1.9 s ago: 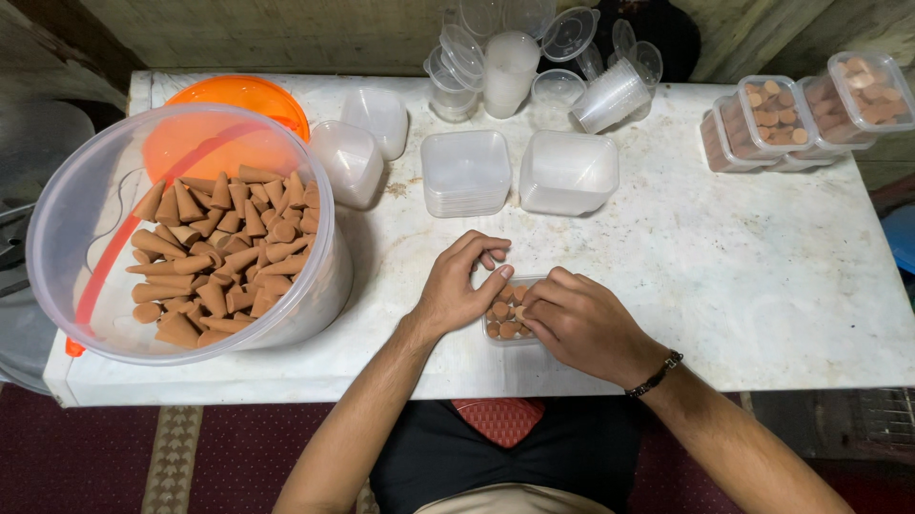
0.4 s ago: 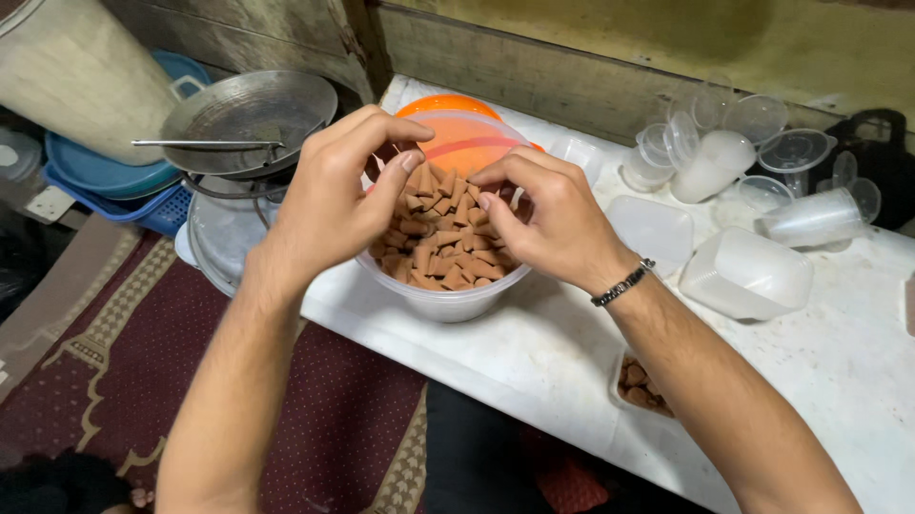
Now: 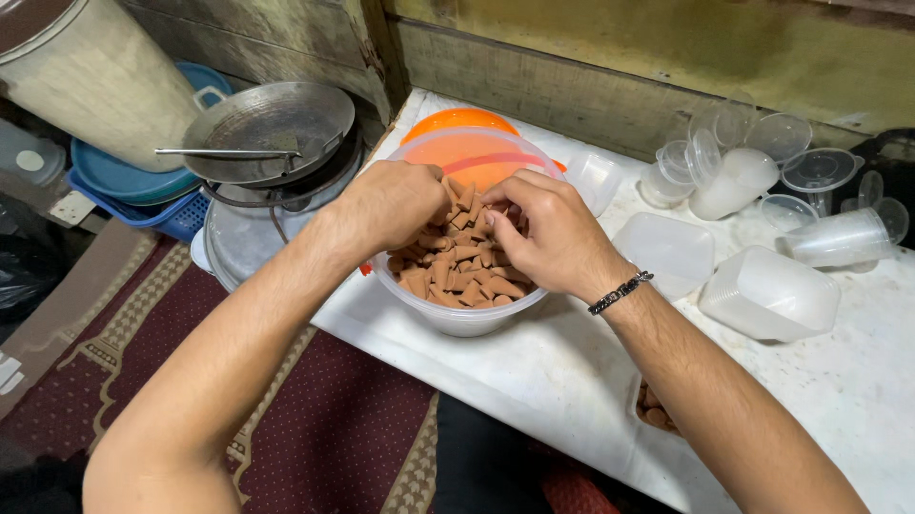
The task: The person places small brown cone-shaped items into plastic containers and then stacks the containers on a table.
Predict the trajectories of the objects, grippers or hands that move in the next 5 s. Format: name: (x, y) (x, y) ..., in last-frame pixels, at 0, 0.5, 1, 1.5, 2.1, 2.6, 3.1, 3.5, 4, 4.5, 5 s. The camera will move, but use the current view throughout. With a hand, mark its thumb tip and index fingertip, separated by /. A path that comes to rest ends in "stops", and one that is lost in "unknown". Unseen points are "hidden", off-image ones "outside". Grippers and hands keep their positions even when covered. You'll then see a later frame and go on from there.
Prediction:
small brown cone: hidden hidden (708, 352) (755, 387) (727, 423) (695, 427) (686, 424) stops
left hand: (421, 213)/(427, 215) (424, 208)/(435, 202) (711, 357)/(710, 350) (753, 393)/(752, 377) (687, 371)/(695, 365) (674, 374)/(685, 363) (675, 375)/(686, 363) (667, 400)/(676, 407) (673, 418)/(655, 416) (670, 417)/(656, 414) (669, 411)/(660, 408)
right hand: (496, 214)/(485, 205) (501, 206)/(491, 196) (713, 285)/(702, 275) (767, 409)/(747, 379) (739, 441)/(742, 416) (696, 437)/(694, 428) (688, 434)/(682, 426) (695, 434)/(692, 427) (694, 433)/(690, 428) (685, 433)/(683, 428) (714, 435)/(707, 429)

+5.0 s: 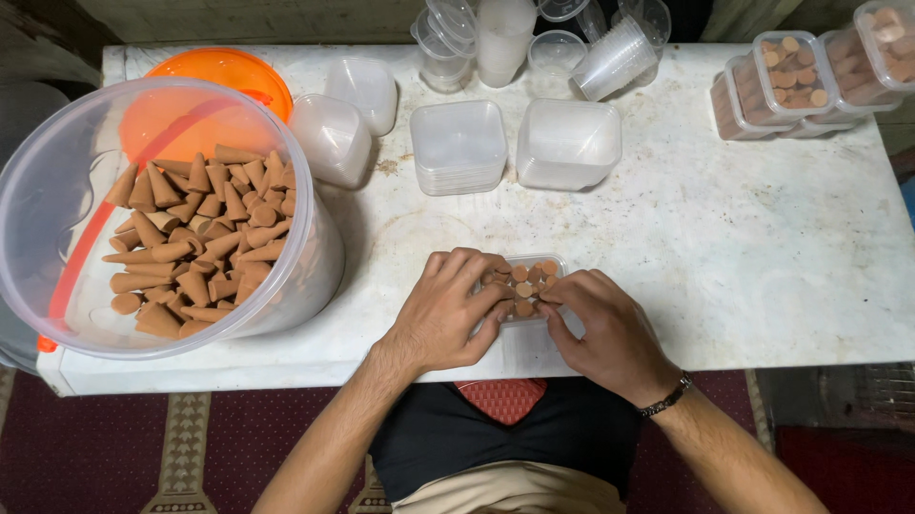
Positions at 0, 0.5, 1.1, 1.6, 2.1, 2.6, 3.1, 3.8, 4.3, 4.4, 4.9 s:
small brown cone: hidden hidden hidden hidden hidden hidden hidden (550, 265) (554, 271) (549, 271) (536, 276)
left hand: (499, 309)/(494, 308) (491, 308)/(495, 305) (14, 231)/(28, 224) (162, 187)/(167, 190) (175, 176)/(178, 177) (177, 176)/(179, 167) (162, 180)/(176, 172) (524, 262)/(524, 256) (520, 264)/(519, 226) (505, 262)/(504, 226) (503, 263)/(503, 231)
right hand: (548, 308)/(541, 306) (534, 291)/(525, 288) (163, 206)/(144, 204) (194, 212)/(184, 205) (195, 207)/(186, 200) (194, 193)/(188, 191) (194, 192)/(189, 189) (566, 273)/(570, 244) (572, 277)/(564, 260) (565, 277)/(558, 263) (542, 283)/(544, 282)

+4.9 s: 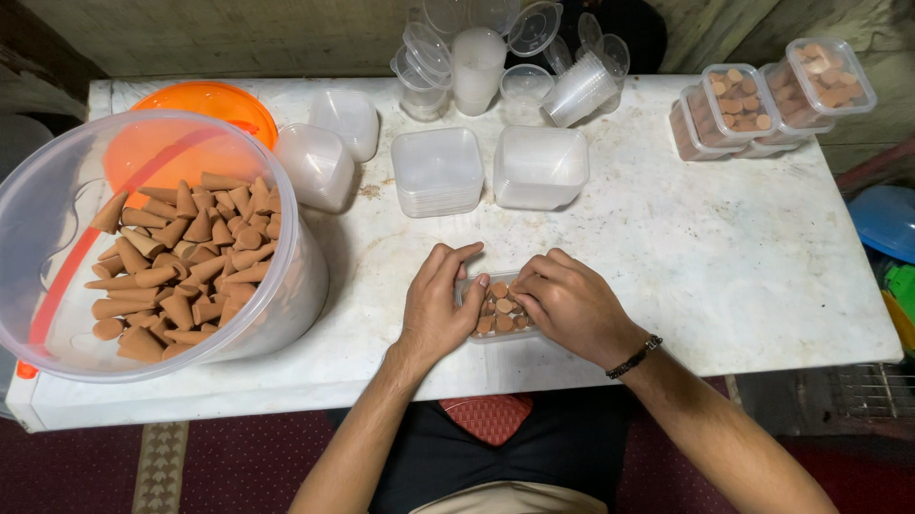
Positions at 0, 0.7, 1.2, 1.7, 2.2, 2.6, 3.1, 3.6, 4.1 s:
small brown cone: hidden hidden hidden hidden hidden (143, 211) (463, 280) (539, 280) (529, 306)
left hand: (483, 279)/(482, 249) (482, 279)/(479, 251) (282, 299)/(280, 246) (163, 222)/(177, 205) (217, 225)/(211, 207) (131, 206)/(140, 200) (452, 276)/(458, 274) (521, 283)/(524, 269) (505, 307)/(499, 248)
right hand: (521, 297)/(523, 297) (526, 290)/(526, 285) (325, 265)/(318, 257) (187, 193)/(147, 179) (199, 197)/(160, 183) (183, 196)/(150, 171) (515, 266)/(505, 243) (553, 292)/(552, 269) (547, 314)/(540, 307)

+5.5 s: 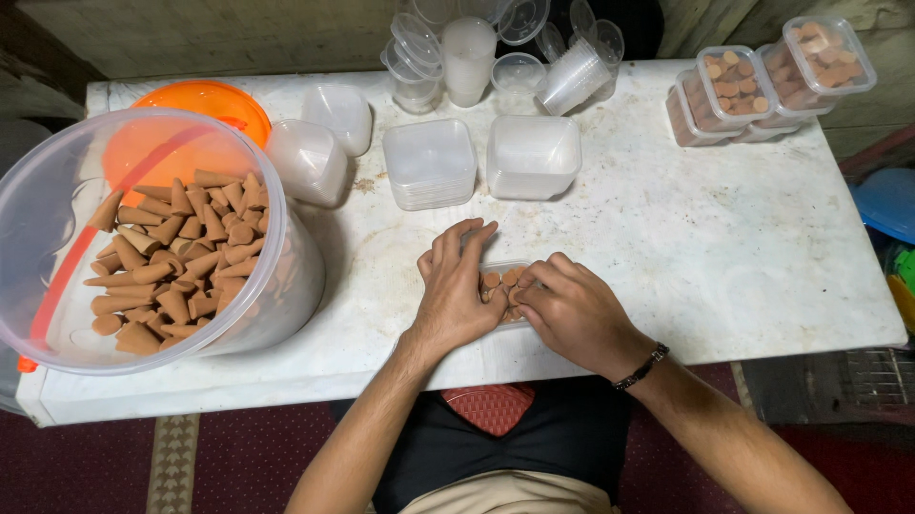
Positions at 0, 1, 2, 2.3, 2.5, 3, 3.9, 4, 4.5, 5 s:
small brown cone: hidden hidden hidden hidden hidden hidden (480, 291) (518, 290) (521, 305) (515, 303)
left hand: (501, 296)/(494, 229) (292, 299)/(271, 253) (33, 217)/(44, 203) (172, 281)/(179, 273) (187, 300)/(192, 292) (231, 335)/(223, 303) (467, 298)/(451, 284) (505, 300)/(494, 283) (502, 316)/(506, 272) (499, 316)/(499, 242)
right hand: (525, 305)/(527, 303) (339, 260)/(338, 252) (169, 198)/(140, 193) (178, 193)/(142, 187) (178, 195)/(141, 187) (179, 197)/(147, 187) (499, 293)/(499, 279) (520, 299)/(521, 285) (541, 312)/(532, 308) (524, 325)/(520, 323)

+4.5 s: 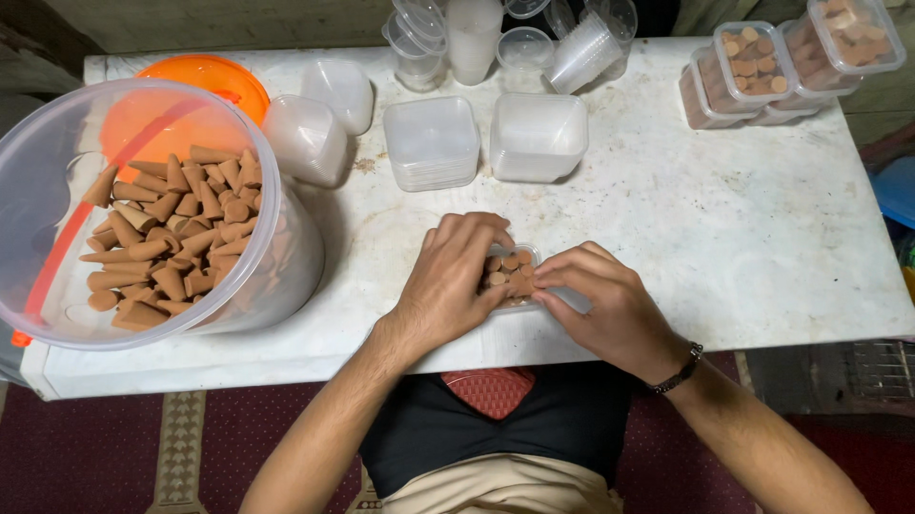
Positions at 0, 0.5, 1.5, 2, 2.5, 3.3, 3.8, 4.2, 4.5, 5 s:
left hand: (503, 293)/(508, 249) (500, 295)/(502, 219) (495, 296)/(506, 224) (499, 290)/(504, 225) (506, 280)/(498, 218) (479, 289)/(475, 221) (484, 300)/(482, 229) (477, 214)/(482, 232) (436, 188)/(401, 145) (428, 176)/(375, 107)
right hand: (542, 289)/(534, 285) (525, 304)/(521, 301) (522, 306)/(520, 304) (541, 307)/(521, 307) (544, 309)/(519, 307) (554, 295)/(524, 289) (553, 306)/(519, 302) (542, 237)/(545, 238) (497, 200)/(497, 195) (440, 168)/(441, 167)

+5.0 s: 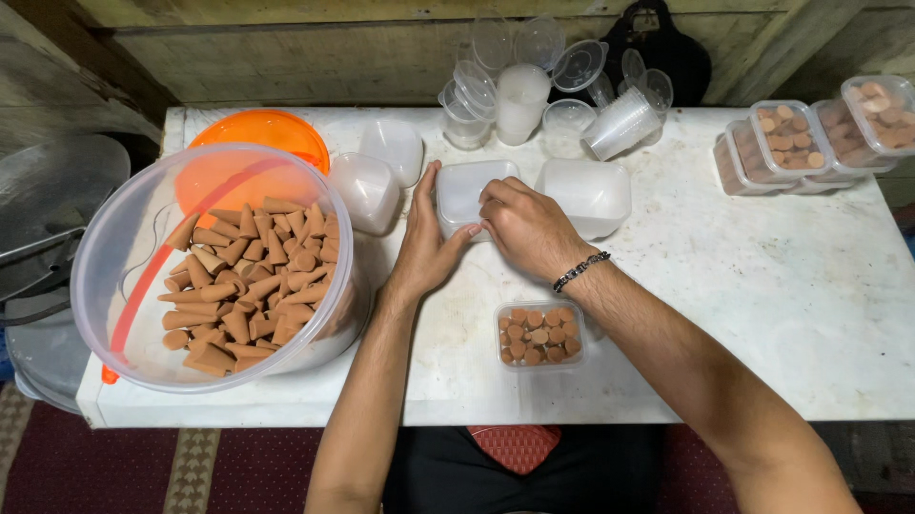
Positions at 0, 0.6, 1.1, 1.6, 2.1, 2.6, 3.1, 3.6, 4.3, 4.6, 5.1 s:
clear rectangular plastic lid: (476, 191) (477, 192) (523, 274) (539, 336) stops
left hand: (477, 230)/(433, 166) (476, 228)/(420, 165) (475, 233)/(423, 168) (481, 291)/(468, 258) (503, 312)/(509, 300) (505, 308)/(512, 314) (515, 294)/(514, 309) (508, 295)/(511, 312) (544, 288)/(538, 298) (516, 289)/(516, 302) (530, 298)/(524, 309)
right hand: (489, 223)/(489, 221) (491, 212)/(496, 214) (543, 302)/(540, 303) (545, 368)/(548, 372) (536, 310)/(535, 289) (557, 316)/(548, 294) (538, 294)/(531, 299) (548, 296)/(540, 293) (554, 301)/(545, 295) (555, 301)/(544, 299) (545, 310)/(538, 313)

